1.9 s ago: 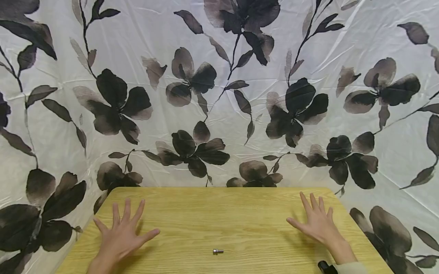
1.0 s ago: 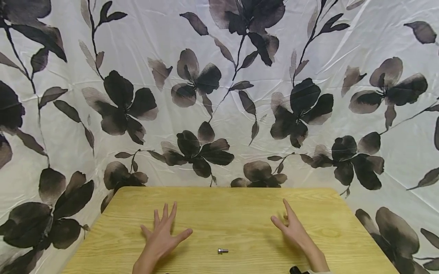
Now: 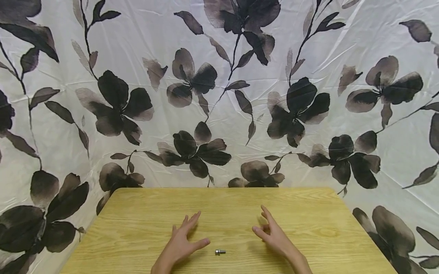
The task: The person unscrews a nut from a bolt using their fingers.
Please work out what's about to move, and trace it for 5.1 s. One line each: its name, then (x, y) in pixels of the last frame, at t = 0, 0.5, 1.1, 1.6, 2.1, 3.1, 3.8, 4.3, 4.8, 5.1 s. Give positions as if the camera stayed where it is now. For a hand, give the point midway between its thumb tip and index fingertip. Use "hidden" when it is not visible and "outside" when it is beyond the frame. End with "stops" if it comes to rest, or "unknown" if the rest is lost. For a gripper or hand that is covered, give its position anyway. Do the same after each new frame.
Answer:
small silver bolt: (221, 252) (221, 252) (221, 252) (221, 252) (221, 252) (221, 250) (222, 232) (224, 225) stops
small silver hex nut: (219, 252) (219, 252) (219, 252) (219, 252) (219, 252) (220, 250) (221, 232) (223, 225) stops
left hand: (198, 223) (208, 230) (211, 239) (211, 247) (211, 249) (213, 248) (213, 230) (215, 225) stops
right hand: (250, 213) (236, 221) (221, 235) (217, 247) (217, 251) (217, 249) (219, 232) (222, 224) stops

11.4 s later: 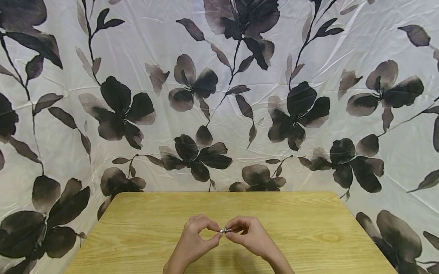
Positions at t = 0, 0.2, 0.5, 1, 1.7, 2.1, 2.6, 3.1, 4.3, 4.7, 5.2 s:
right hand: (219, 230) (218, 229) (219, 224) (217, 228) (221, 221) (219, 227) (219, 229) (221, 226) (220, 223) (219, 226) (219, 228)

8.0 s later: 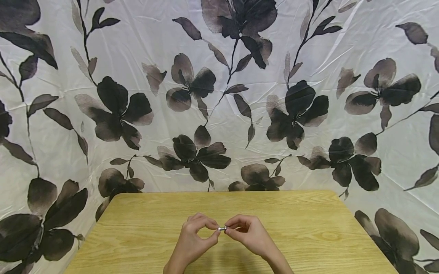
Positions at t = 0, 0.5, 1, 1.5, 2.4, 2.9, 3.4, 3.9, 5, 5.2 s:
right hand: (218, 228) (219, 225) (218, 223) (218, 226) (219, 221) (219, 225) (219, 227) (219, 223) (219, 225) (220, 218)

